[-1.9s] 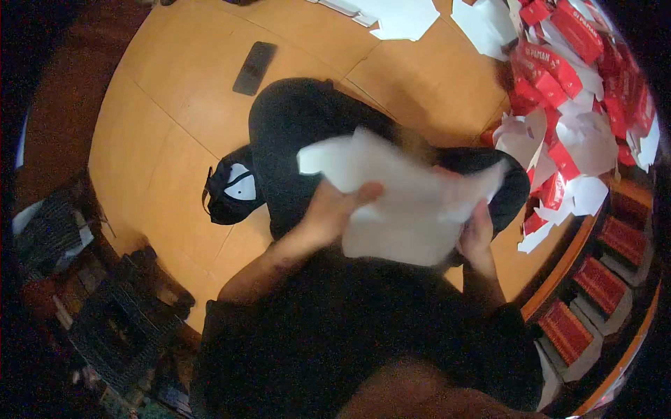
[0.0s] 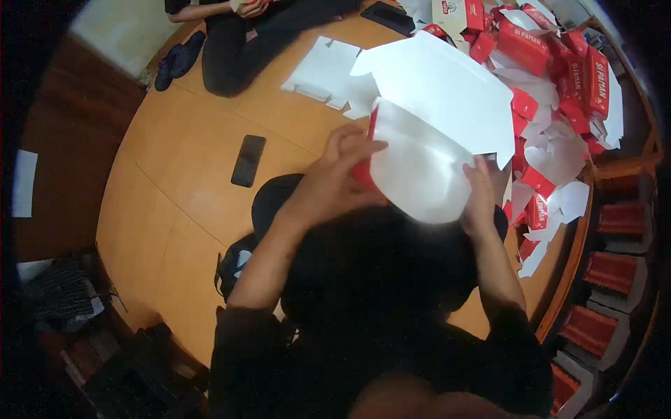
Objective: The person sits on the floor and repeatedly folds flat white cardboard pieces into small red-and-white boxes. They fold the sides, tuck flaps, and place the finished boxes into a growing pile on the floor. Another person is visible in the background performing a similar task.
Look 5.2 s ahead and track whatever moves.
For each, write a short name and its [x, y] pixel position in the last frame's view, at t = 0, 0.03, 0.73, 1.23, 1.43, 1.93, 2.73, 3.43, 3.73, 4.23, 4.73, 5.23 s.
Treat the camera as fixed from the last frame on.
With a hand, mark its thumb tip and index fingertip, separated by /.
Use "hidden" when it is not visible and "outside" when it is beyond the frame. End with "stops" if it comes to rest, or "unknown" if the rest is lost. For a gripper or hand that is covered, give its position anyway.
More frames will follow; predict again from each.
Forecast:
red-and-white cardboard food box: [430, 141] [428, 140] [425, 120] [408, 119] [368, 114] [368, 114] [368, 114] [368, 114] [368, 114] [437, 136] [460, 155] [460, 155]
red-and-white cardboard food box: [327, 75] [327, 75] [327, 75] [327, 75] [327, 75] [327, 75] [324, 76] [321, 78] [325, 61] [367, 126] [409, 135] [412, 136]
left hand: [379, 201]/[377, 142] [378, 198]/[375, 144] [393, 147]/[380, 108] [411, 194]/[400, 186] [424, 208]/[420, 200] [444, 160]/[449, 167] [421, 162]/[414, 158] [417, 158]/[413, 163] [390, 82]/[380, 61] [365, 119]/[367, 121] [387, 129]/[392, 132] [382, 124]/[386, 131]
right hand: [464, 168]/[461, 153] [464, 167]/[461, 152] [463, 143]/[464, 134] [423, 125]/[429, 111] [352, 117]/[347, 101] [344, 111]/[332, 101] [351, 99]/[356, 98] [350, 78]/[352, 78] [377, 60]/[372, 58] [421, 108]/[425, 96] [409, 114]/[404, 103] [416, 101]/[410, 96]

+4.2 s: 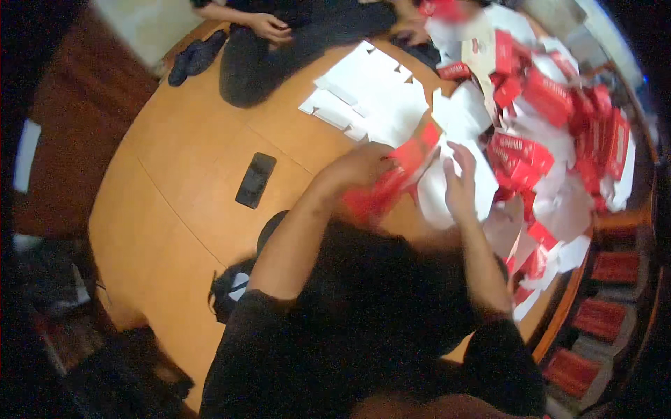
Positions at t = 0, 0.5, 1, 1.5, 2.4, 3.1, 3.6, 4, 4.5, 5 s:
red-and-white cardboard food box: [455, 185] [472, 203] stops
red-and-white cardboard food box: [393, 178] [431, 192] [433, 192] [430, 195] [422, 201] [433, 221] [428, 233] [425, 234] [436, 167] [446, 160]
left hand: [389, 163]/[389, 165] [409, 177]/[413, 178] [403, 169]/[406, 176] [400, 177]/[405, 182] [399, 175]/[404, 179] [417, 196]/[410, 203] [435, 204]/[427, 215] [422, 181]/[423, 203] [413, 154]/[407, 146] [403, 150]/[402, 151]
right hand: [446, 158]/[451, 145] [433, 164]/[429, 150] [442, 150]/[436, 144] [425, 169]/[421, 166] [414, 188]/[412, 183] [430, 197]/[428, 191] [416, 224]/[415, 216] [414, 219]/[417, 207] [448, 163]/[446, 163] [446, 154]/[447, 157]

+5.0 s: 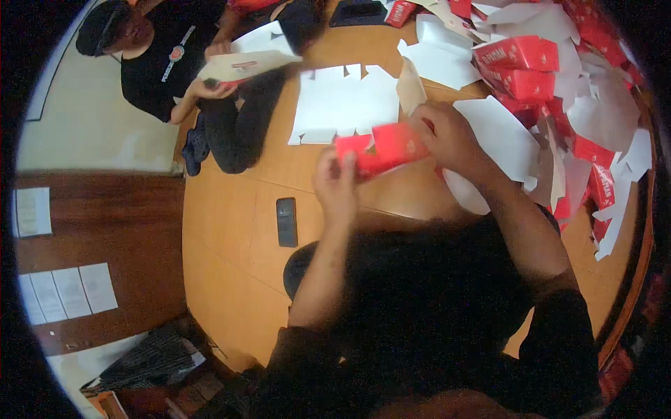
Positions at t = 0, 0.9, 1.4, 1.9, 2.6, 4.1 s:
red-and-white cardboard food box: [390, 147] [397, 172] [356, 175] [357, 190] [362, 180] [352, 148]
left hand: [354, 154]/[356, 154] [393, 175]/[388, 166] [332, 155]/[349, 143] [396, 235]/[398, 202] [370, 178]/[371, 179] [333, 154]/[329, 143]
right hand: [410, 125]/[417, 125] [399, 162]/[399, 158] [368, 203]/[374, 152] [401, 159]/[389, 158] [395, 127]/[392, 133] [388, 140]/[392, 138]

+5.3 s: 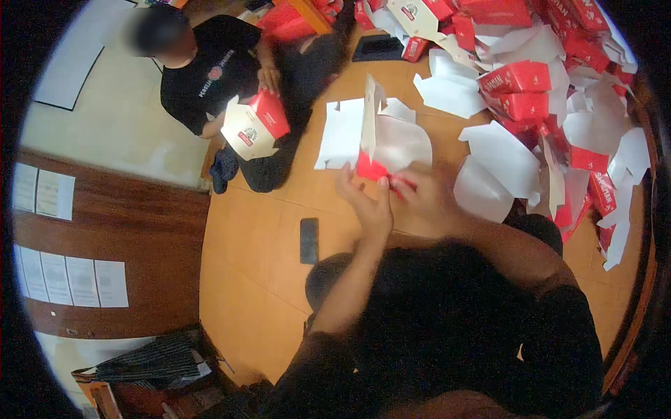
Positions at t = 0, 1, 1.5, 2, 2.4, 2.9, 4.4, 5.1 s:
red-and-white cardboard food box: [388, 147] [429, 216] [425, 324] [416, 325] [418, 331] [412, 314] [592, 145] [592, 145]
left hand: [382, 178]/[352, 163] [381, 244]/[379, 215] [388, 329]/[400, 324] [379, 325]/[383, 326] [377, 329]/[383, 323] [361, 322]/[381, 311] [478, 277]/[479, 275] [487, 268]/[490, 264]
right hand: [396, 186]/[398, 183] [462, 176]/[454, 164] [474, 310]/[462, 306] [456, 321]/[455, 313] [452, 331]/[452, 324] [452, 331]/[459, 305] [382, 168]/[370, 157] [368, 153]/[379, 150]

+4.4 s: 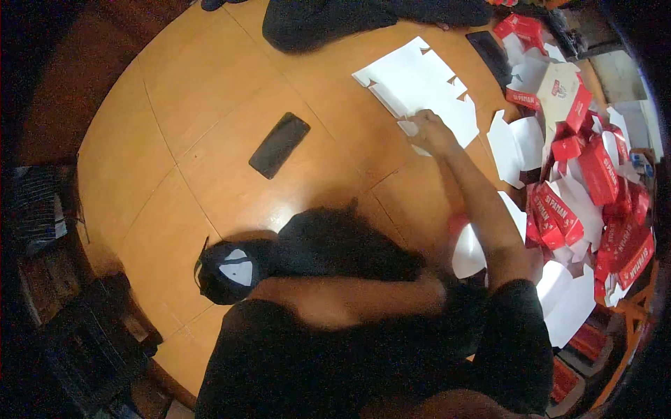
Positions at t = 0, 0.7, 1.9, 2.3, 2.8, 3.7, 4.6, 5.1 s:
red-and-white cardboard food box: [417, 92] [421, 95] [472, 141] [535, 167] [562, 152] [443, 191] [426, 204] [427, 203]
flat white-and-red cardboard blank: hidden hidden [482, 157] [456, 156] [465, 158] [508, 187] stops
left hand: [422, 306]/[420, 303] [433, 304]/[433, 299] [491, 185]/[469, 191] [453, 184]/[460, 188] [449, 192]/[455, 165] [462, 207]/[471, 184] [452, 204]/[453, 206] [450, 205]/[453, 207]
right hand: [412, 140]/[411, 120] [415, 117]/[423, 122] [499, 186]/[483, 177] [585, 189]/[578, 187] [590, 230]/[590, 226] [508, 215]/[509, 212] [483, 203]/[486, 198] [472, 217]/[471, 208]

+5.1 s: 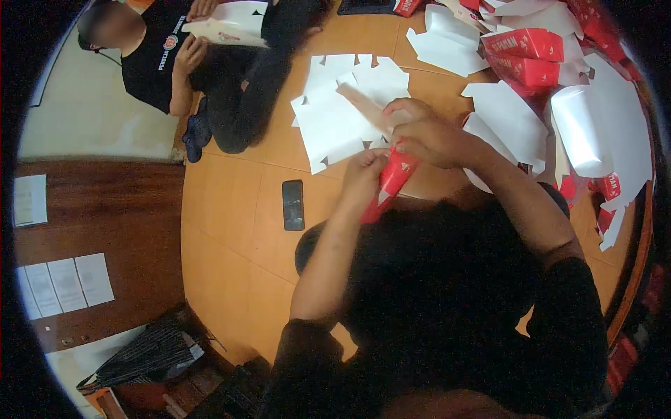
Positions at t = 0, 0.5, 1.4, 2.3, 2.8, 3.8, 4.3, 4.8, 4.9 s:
red-and-white cardboard food box: [398, 162] [406, 112] [397, 146] [397, 150] [393, 151] [392, 138] [399, 155] [391, 160] [386, 138]
left hand: [386, 155]/[395, 153] [364, 136]/[368, 130] [385, 142]/[370, 135] [390, 148]/[379, 151] [382, 144]/[376, 145] [385, 153]/[378, 152] [406, 167]/[397, 164] [383, 144]/[382, 149] [367, 136]/[370, 143]
right hand: [400, 148]/[396, 142] [431, 88]/[433, 91] [403, 133]/[408, 128] [402, 135]/[403, 130] [401, 134]/[404, 132] [409, 119]/[413, 122] [403, 136]/[409, 136] [398, 156]/[389, 125] [395, 146]/[391, 105]

